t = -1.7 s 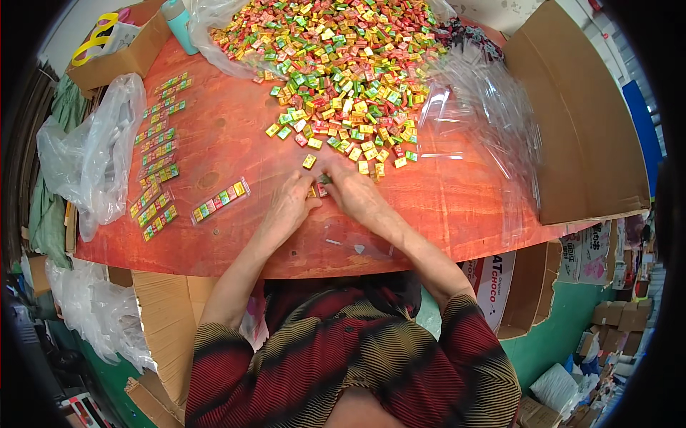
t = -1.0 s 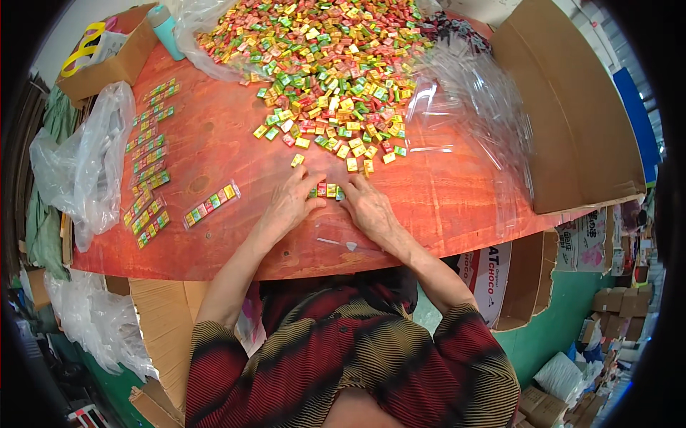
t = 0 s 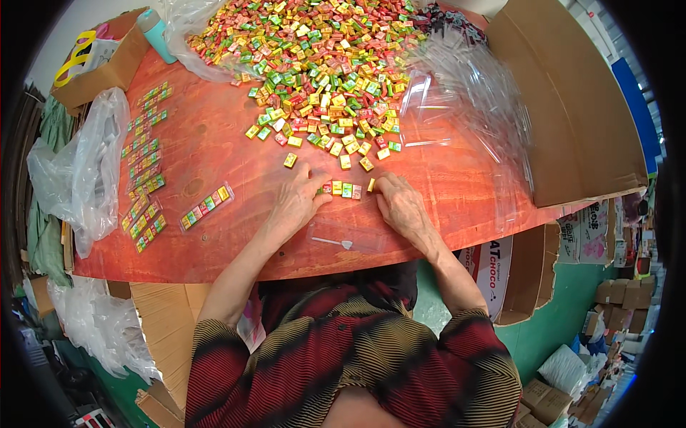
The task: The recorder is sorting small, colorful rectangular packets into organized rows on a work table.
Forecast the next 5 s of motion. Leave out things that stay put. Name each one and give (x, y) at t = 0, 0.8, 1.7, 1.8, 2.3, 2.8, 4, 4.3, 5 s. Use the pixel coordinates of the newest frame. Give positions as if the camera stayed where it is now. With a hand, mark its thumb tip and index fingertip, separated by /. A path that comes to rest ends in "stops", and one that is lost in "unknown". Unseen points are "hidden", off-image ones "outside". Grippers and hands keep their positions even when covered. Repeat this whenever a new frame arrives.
clear plastic tray: (345, 238) (345, 238) (355, 238) (347, 236) (341, 225) (334, 217) (315, 208) (316, 207) (319, 216)
clear plastic lid: hidden hidden hidden hidden (341, 209) (335, 205) (315, 202) (317, 203) (319, 215)
red packet: (327, 188) (326, 186) (344, 233) (337, 232) (333, 222) (326, 217) hidden hidden hidden
yellow packet: (337, 187) (336, 186) (351, 234) (345, 234) (342, 224) (337, 216) hidden hidden hidden
green packet: (347, 189) (346, 189) (361, 237) (355, 236) (351, 226) (346, 217) hidden hidden hidden
left hand: (330, 202)/(330, 178) (326, 198)/(329, 177) (343, 249)/(339, 223) (340, 254)/(335, 225) (345, 253)/(323, 208) unknown
right hand: (382, 196)/(381, 188) (360, 205)/(355, 179) (367, 256)/(372, 229) (358, 267)/(368, 235) (350, 274)/(362, 227) (346, 259)/(357, 211) (322, 216)/(322, 200) (323, 218)/(324, 205) (333, 241)/(340, 201)

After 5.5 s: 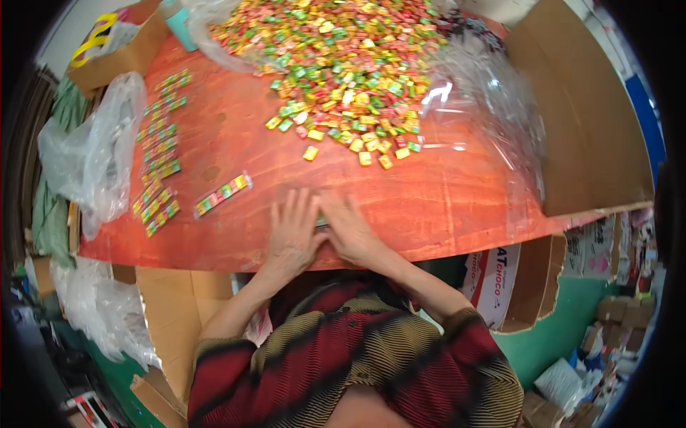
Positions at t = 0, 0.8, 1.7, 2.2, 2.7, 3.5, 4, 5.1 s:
clear plastic tray: (320, 223) (263, 225) (263, 225) (263, 225) (263, 225) (263, 225) (263, 225) (221, 173)
clear plastic lid: (320, 221) (263, 225) (263, 225) (263, 225) (263, 225) (263, 225) (263, 225) (221, 173)
clear pack of colorful packets: (222, 195) (222, 195) (222, 195) (222, 195) (222, 195) (222, 195) (222, 195) (197, 184)
clear plastic tray: hidden hidden hidden hidden hidden (426, 186) (442, 210) (312, 220)
clear plastic lid: hidden hidden hidden hidden hidden (442, 172) (456, 192) (325, 179)
left hand: (328, 239)/(315, 199) (309, 297)/(311, 288) (310, 253)/(306, 251) (325, 263)/(320, 257) (314, 262)/(311, 253) (305, 260)/(303, 243) (296, 300)/(295, 291) (245, 182)/(224, 156)
right hand: (328, 232)/(323, 200) (365, 228)/(363, 217) (389, 255)/(384, 244) (380, 258)/(375, 245) (360, 243)/(358, 234) (456, 191)/(462, 178) (463, 214)/(466, 207) (334, 206)/(329, 190)

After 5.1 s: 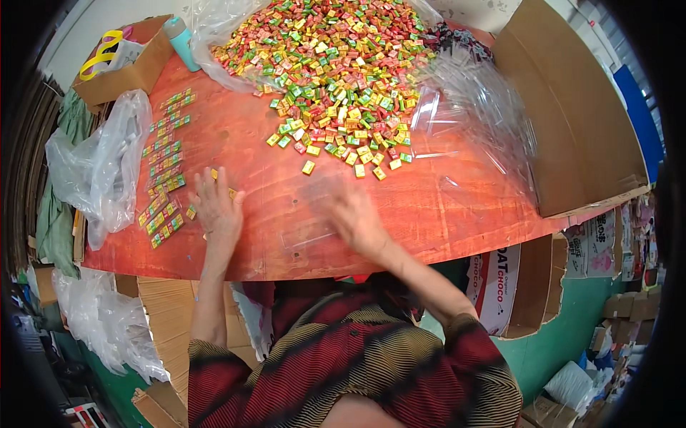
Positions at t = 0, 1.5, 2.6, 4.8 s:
clear plastic tray: (223, 187) (219, 216) stops
clear plastic lid: (223, 187) (219, 216) stops
clear plastic tray: (311, 233) (339, 238) stops
clear plastic lid: (322, 193) (296, 177) hidden hidden
red packet: hidden (333, 182) (333, 182) (319, 187)
left hand: (246, 196)/(226, 172) (302, 204)/(297, 194) (333, 195)/(325, 166) (327, 196)/(314, 181)
right hand: (332, 218)/(326, 202) (307, 188)/(304, 184) (243, 267)/(235, 259) (357, 180)/(353, 173)

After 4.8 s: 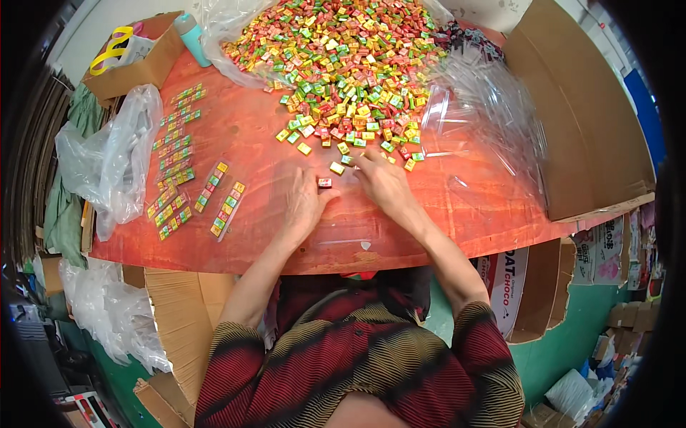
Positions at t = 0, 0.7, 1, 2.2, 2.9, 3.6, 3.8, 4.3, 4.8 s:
yellow packet: (337, 168) (336, 186) (334, 187) (325, 187) (335, 184) hidden hidden hidden hidden
red packet: hidden hidden hidden hidden hidden hidden (390, 157) (384, 187) (381, 188)
yellow packet: hidden hidden (388, 178) (388, 178) (388, 178) (388, 178) (388, 178) (395, 180) (401, 183)
left hand: (334, 192)/(321, 178) (319, 193)/(317, 178) (320, 189)/(323, 169) (330, 196)/(328, 181) (345, 200)/(342, 177) (351, 198)/(352, 178) stops
right hand: (364, 177)/(359, 170) (338, 192)/(342, 182) (333, 190)/(342, 184) (342, 169)/(343, 163) (381, 194)/(381, 180) (402, 154)/(406, 152) (397, 161)/(398, 158) (389, 196)/(387, 184) (393, 191)/(396, 181)

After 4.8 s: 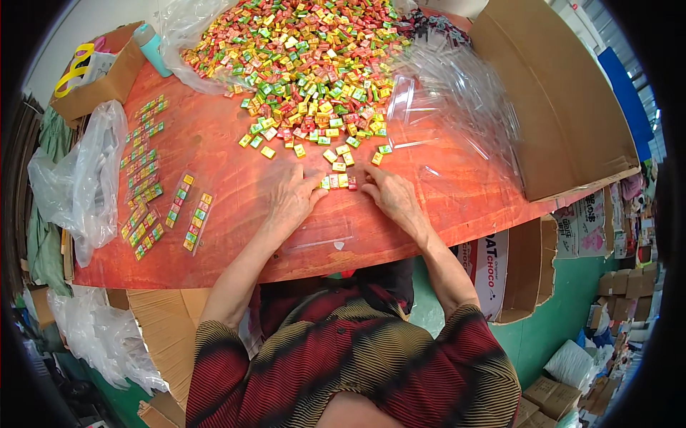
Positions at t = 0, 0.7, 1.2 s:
right hand: (365, 186)/(367, 175) (368, 193)/(371, 176) (358, 198)/(349, 176)

